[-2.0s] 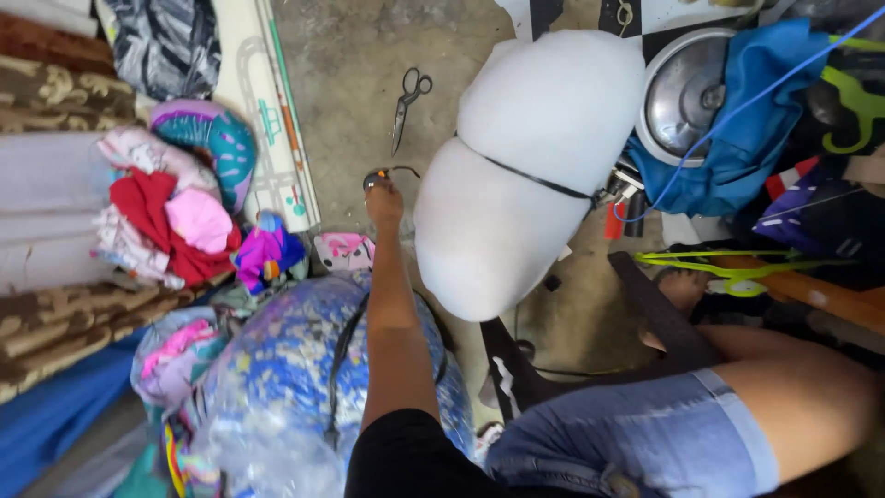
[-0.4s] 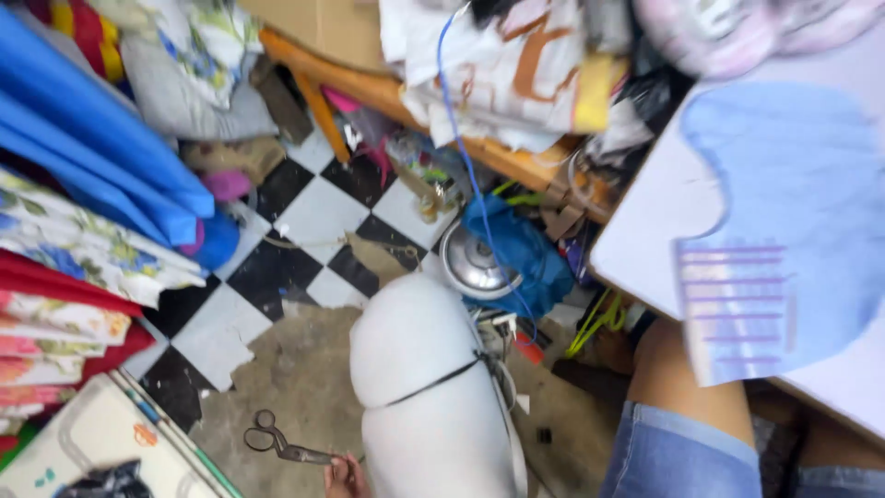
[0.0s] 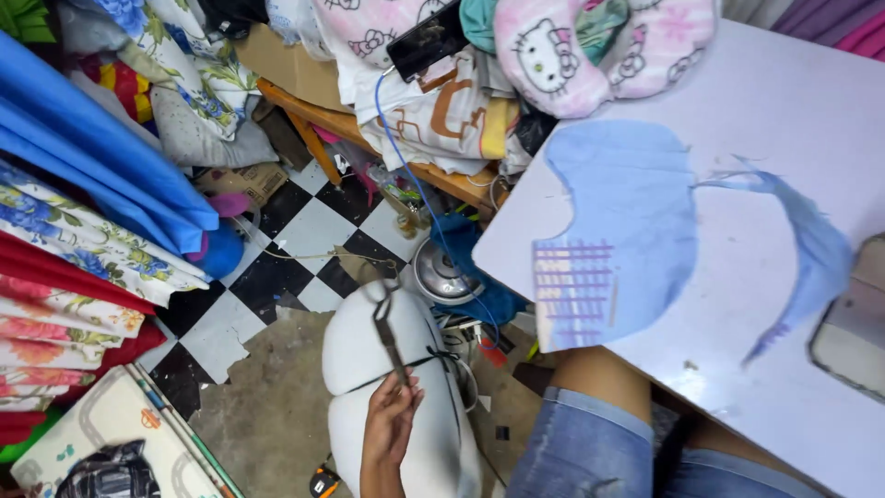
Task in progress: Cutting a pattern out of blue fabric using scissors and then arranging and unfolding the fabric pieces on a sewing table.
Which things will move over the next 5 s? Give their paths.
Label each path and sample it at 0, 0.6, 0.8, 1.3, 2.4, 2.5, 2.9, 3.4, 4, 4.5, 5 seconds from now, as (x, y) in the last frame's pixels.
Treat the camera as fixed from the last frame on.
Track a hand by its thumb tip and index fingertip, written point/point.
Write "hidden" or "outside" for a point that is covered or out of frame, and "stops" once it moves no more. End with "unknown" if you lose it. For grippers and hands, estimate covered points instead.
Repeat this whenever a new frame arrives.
large metal scissors: (390, 343) (698, 374) (807, 419) (835, 405) (770, 396) (756, 386) (739, 360) (743, 355) (745, 352) (744, 352) (822, 383)
blue fabric pattern piece with plaid patch: (619, 228) (619, 228) (619, 228) (619, 228) (671, 263) (669, 265) (663, 262) (664, 260) (667, 256) (663, 256) (669, 261)
left hand: (408, 392)/(408, 373) (628, 457)/(642, 428) (687, 449)/(694, 437) (714, 382)/(718, 392) (605, 179)/(594, 188) (609, 181)/(596, 192) (600, 182)/(594, 191) (605, 182)/(594, 199) (612, 184)/(605, 190) (602, 191)/(601, 193) (716, 243)/(708, 189)

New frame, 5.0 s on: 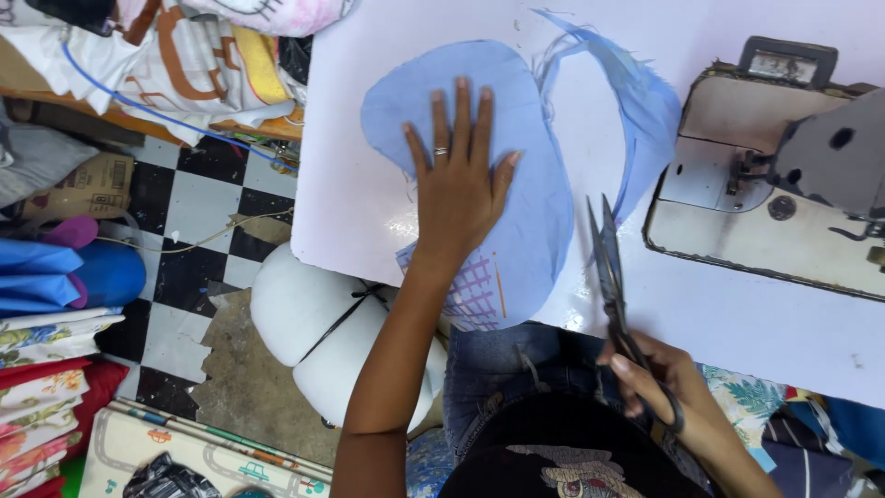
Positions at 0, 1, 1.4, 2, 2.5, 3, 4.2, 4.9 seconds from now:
large metal scissors: (614, 307) (573, 287) (574, 282) (578, 280) (575, 269) (576, 269) (584, 273) (580, 264)
blue fabric pattern piece with plaid patch: (491, 180) (465, 163) (449, 155) (441, 149) (436, 143) (426, 142) stops
left hand: (520, 156)/(488, 95) (554, 240)/(553, 189) (548, 244)/(539, 190) (542, 244)/(533, 189) (542, 246)/(534, 192) (540, 246)/(530, 193) (539, 252)/(535, 198) (538, 255)/(535, 202)
right hand: (613, 362)/(596, 368) (564, 333)/(556, 349) (556, 326)/(557, 334) (554, 326)/(561, 342) (555, 317)/(558, 329) (551, 314)/(574, 343) (559, 320)/(582, 346) (556, 313)/(583, 336)

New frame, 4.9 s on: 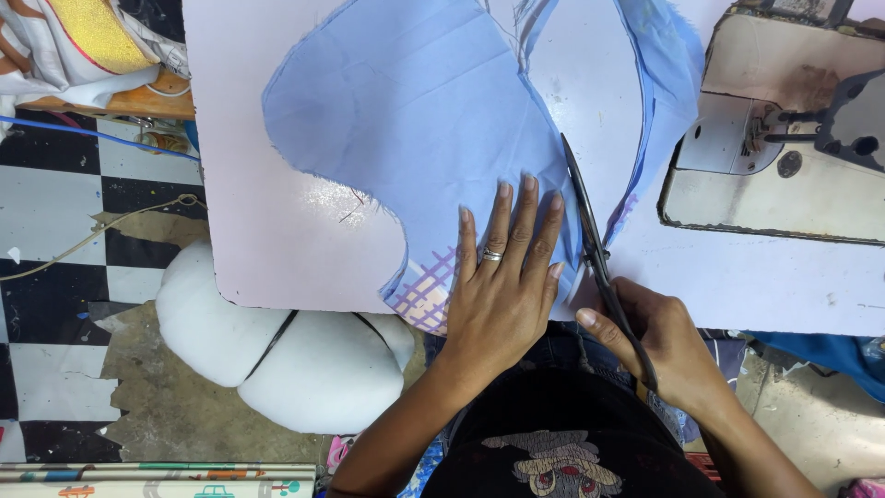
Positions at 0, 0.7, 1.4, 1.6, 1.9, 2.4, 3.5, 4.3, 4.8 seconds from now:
large metal scissors: (596, 255) (598, 249) (622, 286) (627, 294) (620, 288) (608, 284) (610, 279) (626, 286) (625, 289)
blue fabric pattern piece with plaid patch: (431, 138) (430, 141) (449, 171) (446, 169) (465, 222) (488, 229) (533, 231) (511, 226) (532, 232)
left hand: (564, 260)/(560, 198) (564, 265)/(556, 203) (520, 250)/(538, 206) (538, 171)/(572, 178) (545, 197)/(549, 192) (563, 196)/(571, 217) (611, 188)/(614, 185) (510, 173)/(497, 140) (549, 187)/(566, 134)
right hand: (579, 316)/(609, 335) (582, 314)/(611, 327) (613, 375)/(647, 330) (604, 370)/(655, 302) (596, 367)/(649, 298) (578, 367)/(646, 293) (576, 359)/(637, 316) (604, 362)/(650, 311) (606, 375)/(653, 296)

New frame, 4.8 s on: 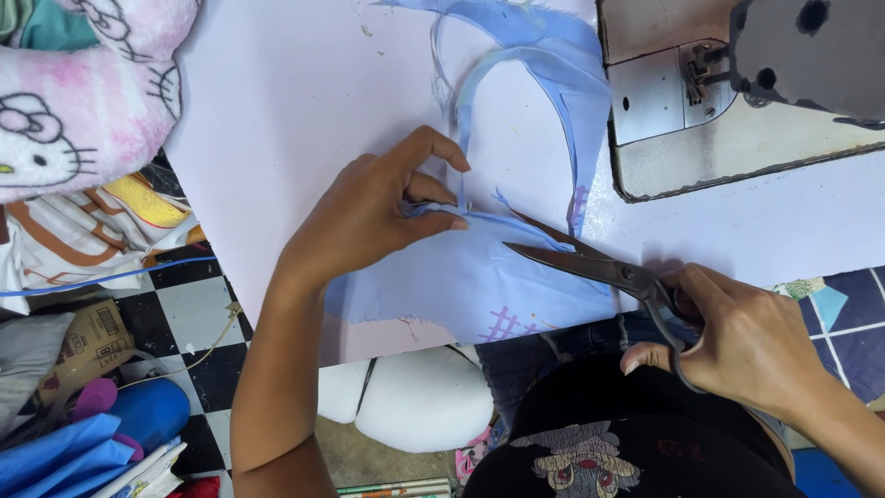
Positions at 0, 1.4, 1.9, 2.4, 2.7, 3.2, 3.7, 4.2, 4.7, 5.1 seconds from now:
large metal scissors: (625, 274) (606, 278) (610, 275) (610, 278) (605, 283) (611, 283) (602, 280) (603, 279) (609, 274) (597, 274)
blue fabric pattern piece with plaid patch: (456, 270) (453, 273) (456, 272) (460, 278) (457, 285) stops
left hand: (462, 225)/(456, 177) (463, 230)/(447, 196) (460, 229)/(441, 196) (455, 236)/(441, 201) (453, 249)/(456, 211) (456, 252)/(452, 210) (463, 260)/(452, 212) (463, 255)/(448, 206) (458, 254)/(444, 206) (465, 259)/(452, 205)
right hand: (624, 369)/(661, 272) (594, 371)/(648, 272) (603, 359)/(654, 287) (605, 373)/(659, 288) (606, 380)/(647, 278) (617, 363)/(656, 293) (605, 372)/(650, 273) (603, 370)/(647, 270) (618, 353)/(656, 280) (610, 365)/(648, 276)

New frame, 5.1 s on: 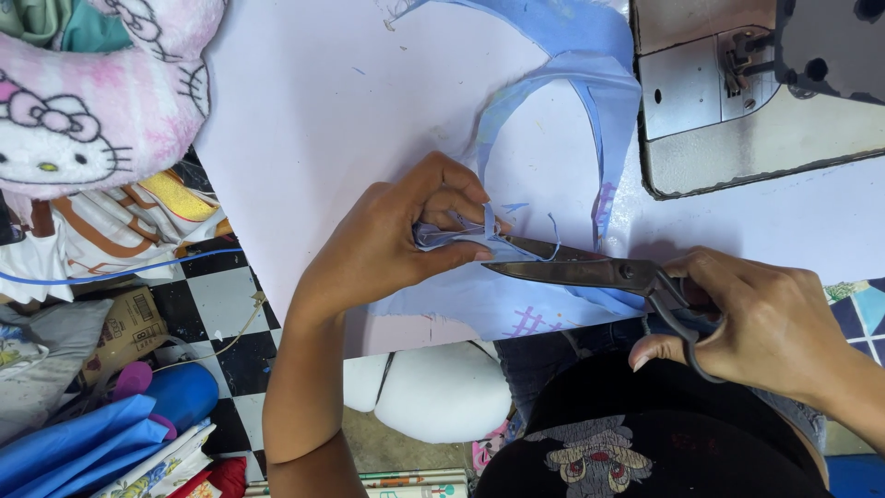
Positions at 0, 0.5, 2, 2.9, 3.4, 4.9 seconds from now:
blue fabric pattern piece with plaid patch: (481, 290) (482, 292) (487, 303) (491, 309) (489, 305) (485, 299)
left hand: (489, 258)/(476, 204) (486, 261)/(477, 206) (491, 271)/(485, 225) (502, 280)/(498, 225) (491, 277)/(498, 219) (466, 270)/(471, 247)
right hand: (636, 367)/(678, 276) (645, 363)/(677, 284) (647, 368)/(685, 296) (630, 390)/(669, 291) (632, 372)/(664, 283) (636, 364)/(666, 272)

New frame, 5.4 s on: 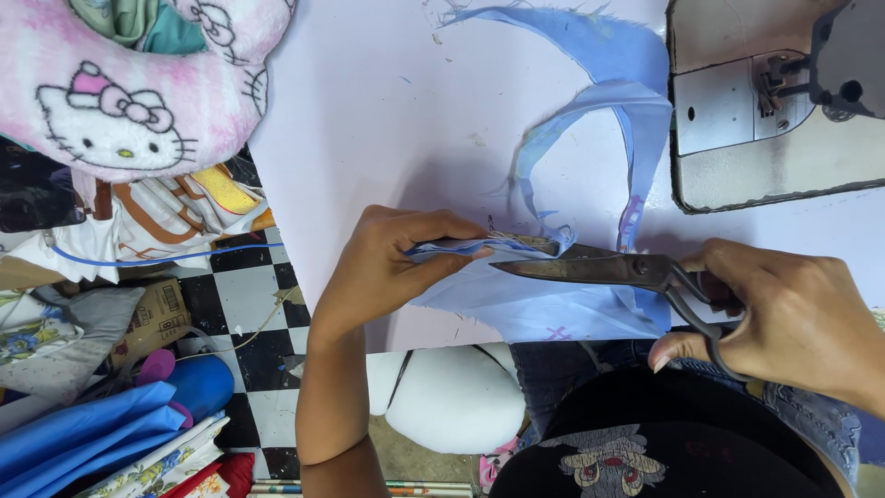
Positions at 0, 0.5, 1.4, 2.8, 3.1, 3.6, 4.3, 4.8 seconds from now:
left hand: (479, 253)/(488, 236) (482, 254)/(488, 239) (483, 259)/(491, 246) (487, 263)/(496, 245) (480, 264)/(496, 244) (485, 266)/(499, 245) (493, 270)/(510, 246) (499, 276)/(511, 261)
right hand: (658, 375)/(696, 274) (661, 371)/(696, 280) (649, 370)/(683, 282) (647, 364)/(686, 277) (638, 375)/(677, 270) (651, 363)/(695, 271) (652, 360)/(700, 263) (658, 350)/(718, 270)

